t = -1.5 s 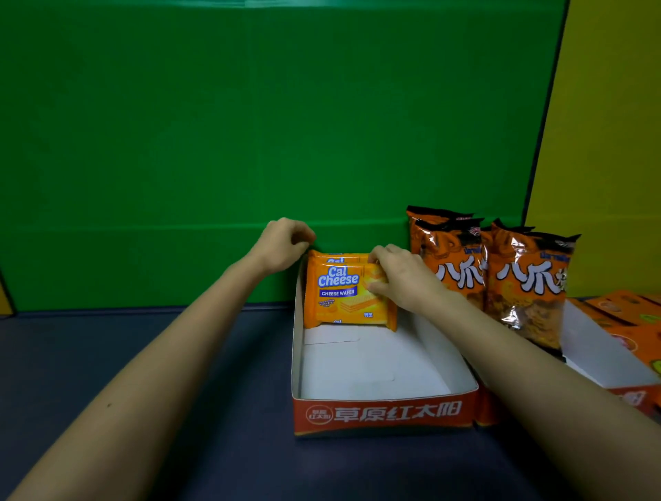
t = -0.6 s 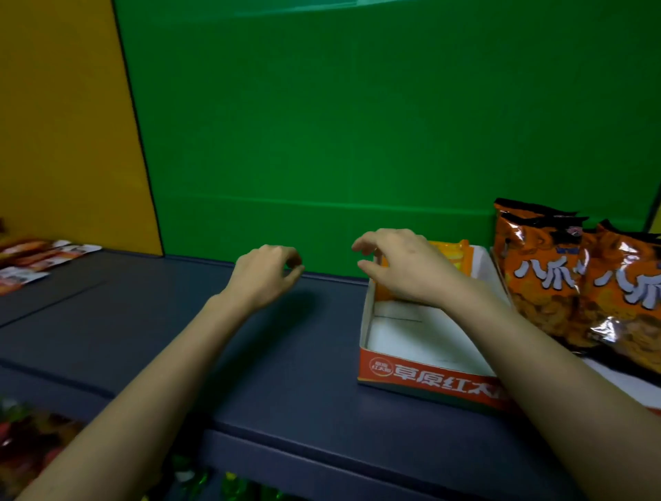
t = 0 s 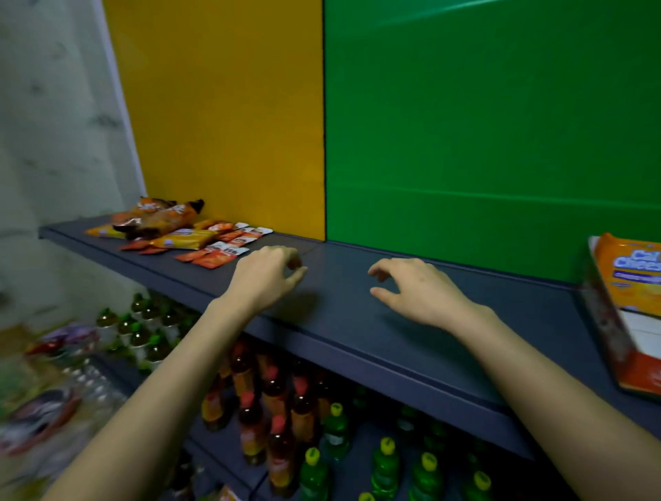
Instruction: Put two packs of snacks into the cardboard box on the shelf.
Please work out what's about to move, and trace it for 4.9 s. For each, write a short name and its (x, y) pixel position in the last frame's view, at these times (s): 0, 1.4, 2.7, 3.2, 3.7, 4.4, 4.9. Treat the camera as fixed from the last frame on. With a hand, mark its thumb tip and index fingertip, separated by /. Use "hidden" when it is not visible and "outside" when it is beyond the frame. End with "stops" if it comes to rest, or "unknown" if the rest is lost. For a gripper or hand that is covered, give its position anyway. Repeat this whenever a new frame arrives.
orange and black snack bag: (147, 210) (112, 202) (109, 189) (170, 206) (256, 272) (651, 319) outside
orange and black snack bag: (165, 220) (165, 220) (166, 201) (213, 233) (318, 347) outside outside
left hand: (308, 261)/(299, 260) (128, 209)/(122, 211) (141, 191)/(150, 187) (192, 199)/(221, 205) (291, 265)/(314, 271) outside outside
right hand: (367, 283)/(363, 264) (174, 204)/(192, 214) (161, 190)/(185, 197) (210, 214)/(233, 231) (309, 308)/(341, 337) outside outside

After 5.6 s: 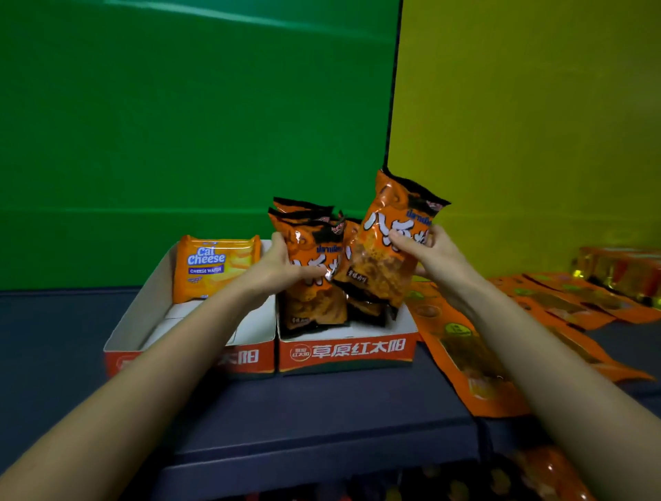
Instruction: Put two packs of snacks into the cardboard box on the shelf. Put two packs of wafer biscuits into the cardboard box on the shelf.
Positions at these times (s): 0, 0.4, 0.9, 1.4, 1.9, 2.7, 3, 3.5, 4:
orange and black snack bag: (311, 274) (308, 278) (307, 279) (301, 263) stops
orange and black snack bag: (390, 243) (370, 275) (368, 273) (372, 260) stops
left hand: (328, 267)/(301, 240) (323, 275)/(303, 241) (314, 265)/(284, 248) (197, 259)/(184, 251) outside unknown
right hand: (385, 232)/(407, 219) (363, 275)/(378, 243) (361, 274)/(413, 208) (274, 261)/(272, 230) outside outside outside outside outside

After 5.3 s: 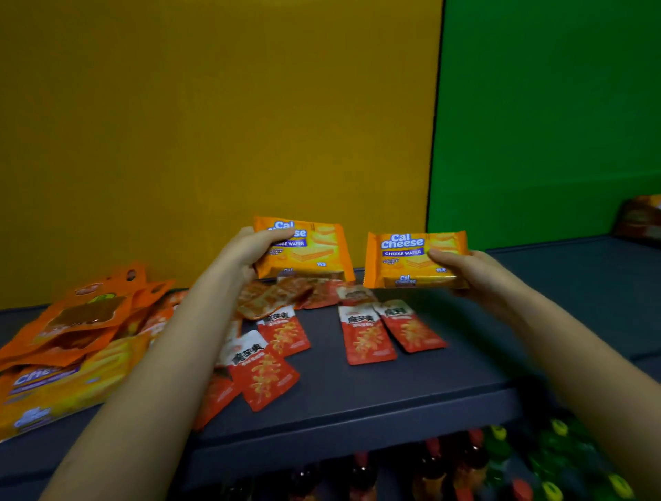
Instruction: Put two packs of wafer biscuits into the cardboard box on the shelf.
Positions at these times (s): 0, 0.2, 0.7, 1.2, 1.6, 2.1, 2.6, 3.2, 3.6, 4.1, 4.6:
yellow Cal Cheese wafer pack: (304, 249) (399, 254) (642, 277) outside outside outside outside outside outside outside hidden
yellow Cal Cheese wafer pack: (416, 259) (525, 266) outside outside outside outside outside outside outside outside hidden
left hand: (297, 234)/(291, 237) (392, 238)/(384, 241) (641, 258)/(633, 263) outside outside outside outside (653, 197)/(655, 194) outside/(652, 194) outside/(640, 234) (610, 284)/(586, 288)
right hand: (427, 252)/(425, 259) (536, 258)/(539, 266) outside outside outside outside outside outside outside outside (659, 270)/(624, 259)

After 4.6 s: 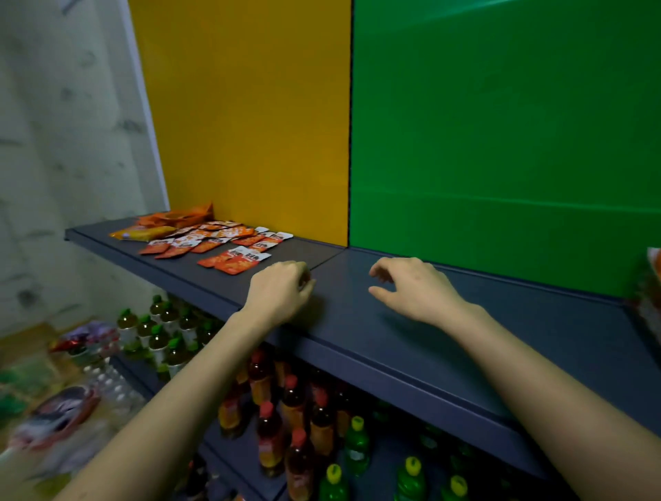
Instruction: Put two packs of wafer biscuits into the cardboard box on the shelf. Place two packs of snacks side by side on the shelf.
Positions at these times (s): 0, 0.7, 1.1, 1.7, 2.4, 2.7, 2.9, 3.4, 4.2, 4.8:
orange spicy strip packet: (170, 221) (170, 221) (170, 221) (170, 221) (170, 221) (166, 221) (173, 220) (160, 218) (217, 225) (372, 305)
orange spicy strip packet: (179, 216) (179, 216) (179, 216) (179, 216) (178, 215) (186, 197) (199, 198) (206, 206) (241, 245) (410, 394)
left hand: (315, 273)/(307, 272) (205, 251)/(202, 251) (167, 223)/(164, 225) (148, 204)/(148, 207) (153, 208)/(154, 216) (164, 208)/(165, 220) (167, 217)/(167, 221) (158, 218)/(155, 220) (208, 221)/(214, 210) (339, 283)/(357, 273)
right hand: (367, 282)/(367, 268) (246, 246)/(252, 242) (212, 224)/(216, 221) (187, 208)/(196, 208) (186, 211)/(202, 214) (197, 189)/(204, 190) (216, 192)/(213, 194) (226, 202)/(221, 204) (268, 240)/(268, 246) (490, 418)/(474, 441)

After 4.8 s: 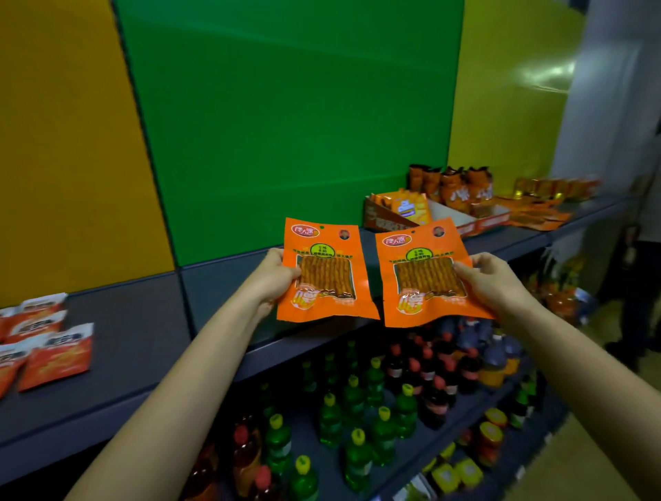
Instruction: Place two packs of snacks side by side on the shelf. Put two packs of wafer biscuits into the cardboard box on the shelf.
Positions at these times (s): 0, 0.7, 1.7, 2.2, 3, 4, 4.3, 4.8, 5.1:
orange spicy strip packet: (325, 272) (450, 221) (572, 201) (567, 196) (574, 199) (592, 195) hidden hidden hidden
orange spicy strip packet: (428, 274) (530, 219) (618, 200) (603, 187) (576, 199) hidden hidden hidden hidden
left hand: (300, 268)/(298, 256) (434, 217)/(424, 209) (553, 201)/(545, 195) (551, 197)/(545, 192) (549, 205)/(535, 195) (598, 220)/(590, 224) (607, 239)/(598, 243) (582, 293)/(573, 307) (483, 334)/(469, 354)
right hand: (450, 259)/(456, 268) (546, 211)/(548, 217) (624, 194)/(623, 196) (607, 182)/(607, 184) (574, 195)/(575, 198) (593, 207)/(580, 205) (594, 226)/(579, 224) (556, 261)/(534, 259) (460, 290)/(435, 289)

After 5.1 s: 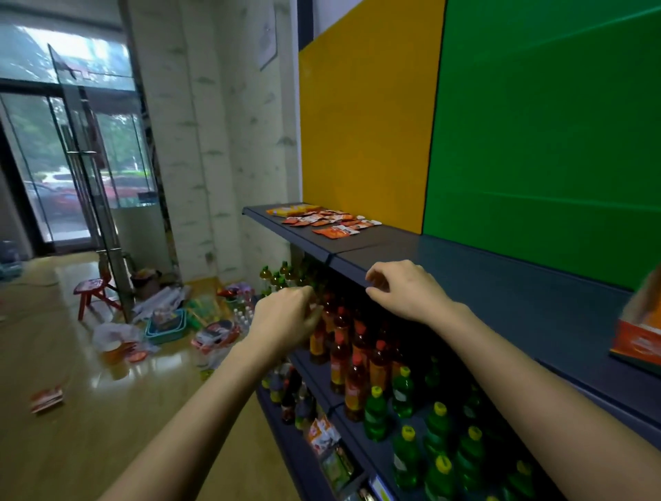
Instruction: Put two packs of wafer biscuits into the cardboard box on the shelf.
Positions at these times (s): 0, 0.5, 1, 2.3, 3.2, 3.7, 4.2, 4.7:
yellow Cal Cheese wafer pack: (284, 212) (284, 212) (284, 212) (280, 211) (267, 201) (299, 205) (328, 228) (426, 244)
yellow Cal Cheese wafer pack: (303, 208) (303, 208) (303, 208) (301, 207) (301, 197) (313, 214) (321, 247) (433, 282)
left hand: (324, 298)/(313, 297) (278, 246)/(274, 248) (248, 218)/(246, 220) (281, 208)/(284, 207) (263, 198)/(275, 203) (299, 204)/(299, 203) (326, 224)/(325, 223) (417, 238)/(417, 233)
right hand: (365, 285)/(363, 275) (307, 238)/(308, 234) (280, 216)/(283, 216) (300, 200)/(313, 208) (303, 196)/(303, 198) (309, 214)/(319, 216) (317, 246)/(329, 250) (426, 280)/(451, 293)

